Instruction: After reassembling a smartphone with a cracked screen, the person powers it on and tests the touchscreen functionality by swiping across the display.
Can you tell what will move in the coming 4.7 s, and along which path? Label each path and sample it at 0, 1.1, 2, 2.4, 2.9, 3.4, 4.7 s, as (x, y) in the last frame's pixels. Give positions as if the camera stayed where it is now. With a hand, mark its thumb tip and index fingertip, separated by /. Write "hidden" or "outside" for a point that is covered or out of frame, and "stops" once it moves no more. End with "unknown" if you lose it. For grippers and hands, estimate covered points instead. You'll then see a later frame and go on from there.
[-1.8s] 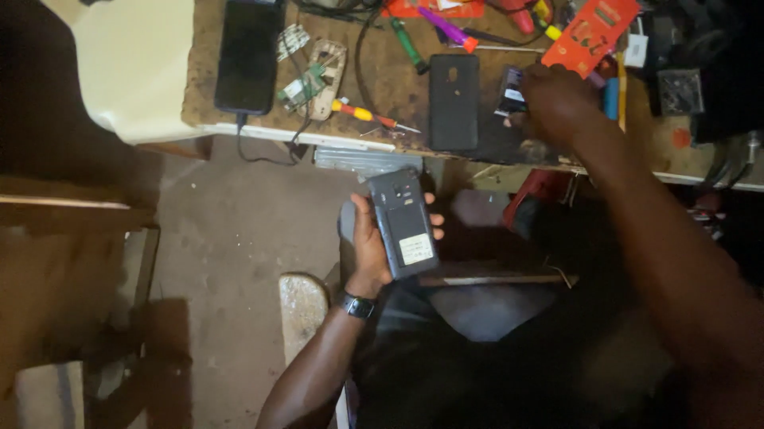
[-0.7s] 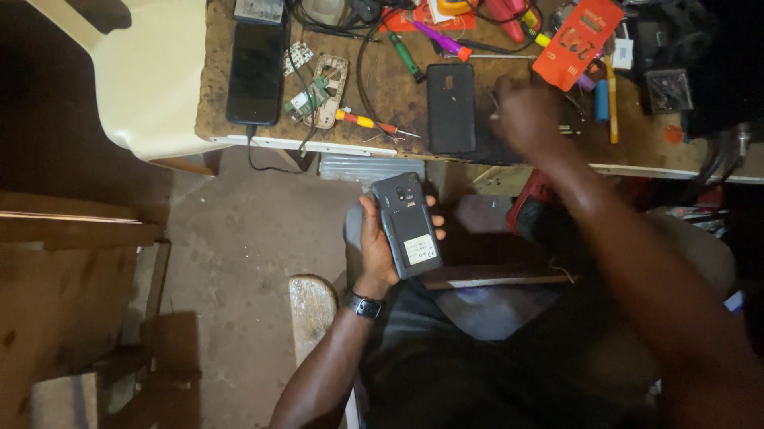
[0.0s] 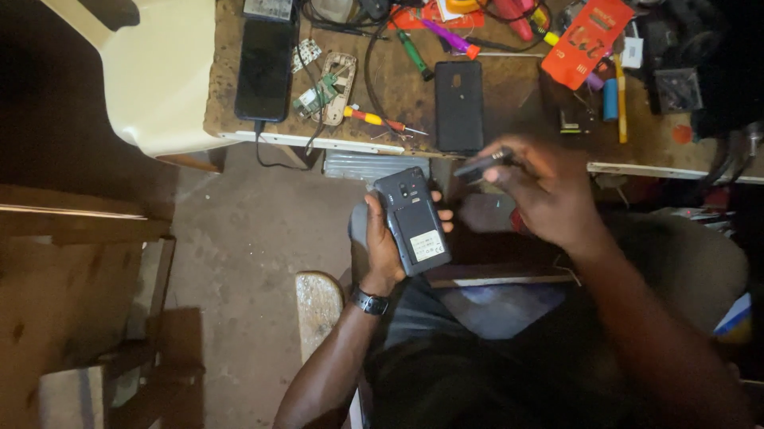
dark smartphone body: (412, 220) (420, 226) (389, 213) (378, 209) (387, 207) (397, 215) (396, 207)
phone battery with label: (481, 166) (451, 237) (392, 228) (399, 232) (404, 234) (404, 224) (406, 223)
left hand: (369, 198)/(428, 190) (378, 209)/(432, 192) (348, 204)/(403, 189) (340, 202)/(385, 180) (342, 198)/(408, 183) (362, 201)/(413, 185) (391, 211)/(417, 183)
right hand: (488, 166)/(482, 147) (451, 239)/(444, 224) (405, 272)/(387, 248) (408, 275)/(392, 253) (410, 268)/(400, 248) (417, 250)/(402, 235) (415, 246)/(410, 228)

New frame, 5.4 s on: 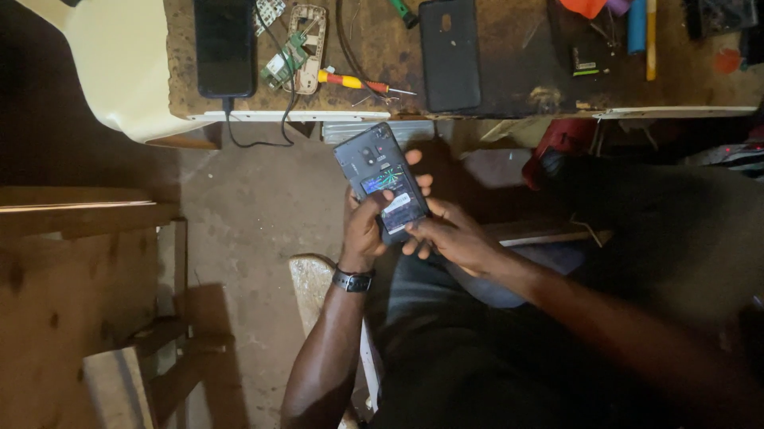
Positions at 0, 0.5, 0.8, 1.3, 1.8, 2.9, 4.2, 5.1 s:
left hand: (396, 196)/(407, 164) (397, 196)/(402, 164) (397, 195)/(404, 163) (395, 193)/(405, 163) (386, 190)/(402, 159) (335, 182)/(413, 159) (354, 176)/(412, 153) (351, 183)/(389, 143)
right hand: (403, 223)/(399, 218) (398, 216)/(398, 219) (398, 216)/(399, 217) (397, 213)/(398, 220) (400, 211)/(403, 216) (395, 225)/(397, 224) (415, 195)/(404, 202) (454, 142)/(463, 98)

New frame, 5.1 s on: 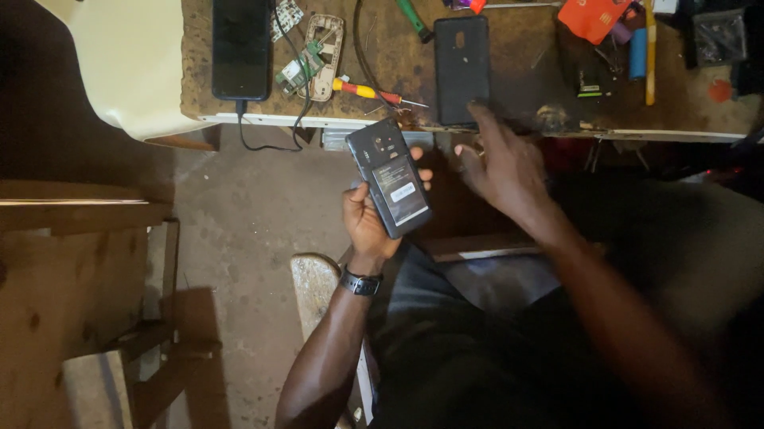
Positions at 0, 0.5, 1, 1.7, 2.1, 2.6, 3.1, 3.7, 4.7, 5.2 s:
dark smartphone body: (389, 178) (392, 179) (397, 183) (421, 199) (401, 186) (391, 187) stops
phone battery with label: (400, 192) (403, 195) (405, 202) (425, 217) (408, 204) (402, 201) (406, 200) (403, 200) hidden hidden
dark phone back cover: (462, 70) (491, 74) (420, 107) (449, 124) (467, 128) (441, 155) (455, 140) (452, 142) (393, 177) (395, 179)
left hand: (361, 186)/(400, 148) (364, 186)/(403, 151) (365, 190)/(414, 167) (388, 199)/(442, 184) (367, 181)/(412, 152) (356, 192)/(380, 168) (367, 184)/(395, 156) (357, 195)/(378, 163) (350, 192)/(372, 181) (400, 188)/(404, 150)
right hand: (462, 150)/(473, 108) (518, 107)/(517, 97) (462, 153)/(461, 149) (467, 143)/(459, 133) (489, 142)/(486, 143) (466, 155)/(458, 157) (473, 148)/(468, 145) (469, 151)/(465, 154) (393, 239)/(398, 184) (408, 227)/(406, 184)

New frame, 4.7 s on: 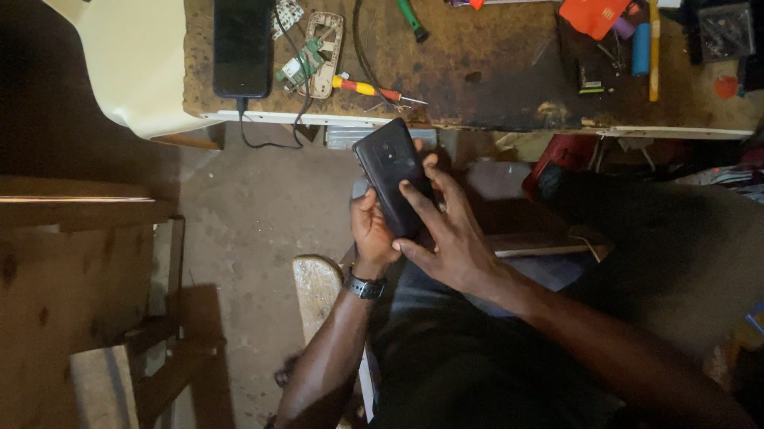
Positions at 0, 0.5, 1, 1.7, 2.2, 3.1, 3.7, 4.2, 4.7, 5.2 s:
dark phone back cover: (396, 176) (398, 178) (410, 178) (405, 179) (402, 178) (431, 146) (417, 163) (397, 179) stops
left hand: (354, 191)/(376, 180) (404, 187)/(408, 149) (366, 167)/(421, 154) (353, 178)/(409, 153) (355, 184)/(398, 152) (392, 184)/(396, 149) (356, 183)/(377, 164) (347, 192)/(380, 155) (350, 194)/(390, 152) (408, 186)/(403, 147)
right hand: (396, 239)/(402, 183) (411, 226)/(410, 184) (406, 231)/(420, 167) (401, 238)/(410, 177) (402, 238)/(409, 177) (428, 208)/(444, 145) (416, 223)/(430, 160) (400, 239)/(406, 186) (400, 237)/(407, 181) (403, 234)/(408, 189)

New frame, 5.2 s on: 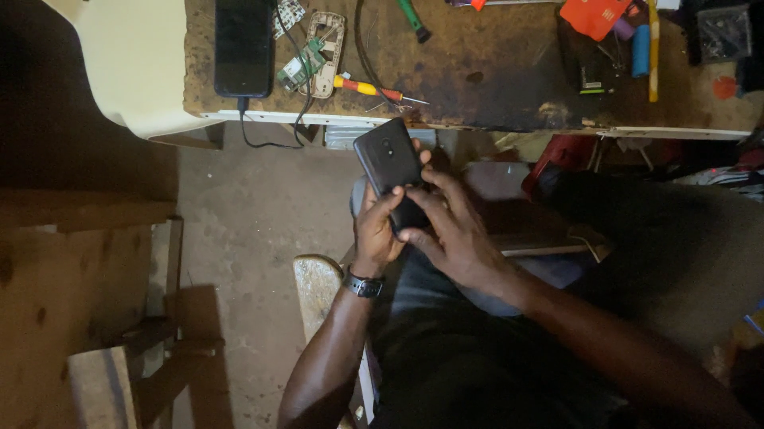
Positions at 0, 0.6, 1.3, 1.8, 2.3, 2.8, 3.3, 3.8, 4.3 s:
dark smartphone body: (393, 178) (395, 179) (435, 201) (427, 203) (396, 196) (395, 197) (438, 217) (417, 212) (401, 192)
dark phone back cover: (394, 175) (395, 179) (435, 201) (427, 203) (396, 196) (395, 197) (438, 217) (417, 212) (401, 192)
left hand: (408, 184)/(402, 146) (398, 191)/(400, 144) (428, 201)/(434, 181) (437, 203)/(437, 186) (404, 194)/(400, 185) (401, 193)/(401, 187) (457, 221)/(455, 205) (397, 184)/(438, 185) (371, 167)/(398, 164)
right hand: (402, 233)/(407, 187) (430, 196)/(428, 196) (456, 173)/(458, 161) (462, 172)/(447, 175) (421, 211)/(438, 224) (418, 213)/(442, 226) (468, 166)/(458, 177) (448, 175)/(447, 156) (408, 221)/(408, 191)

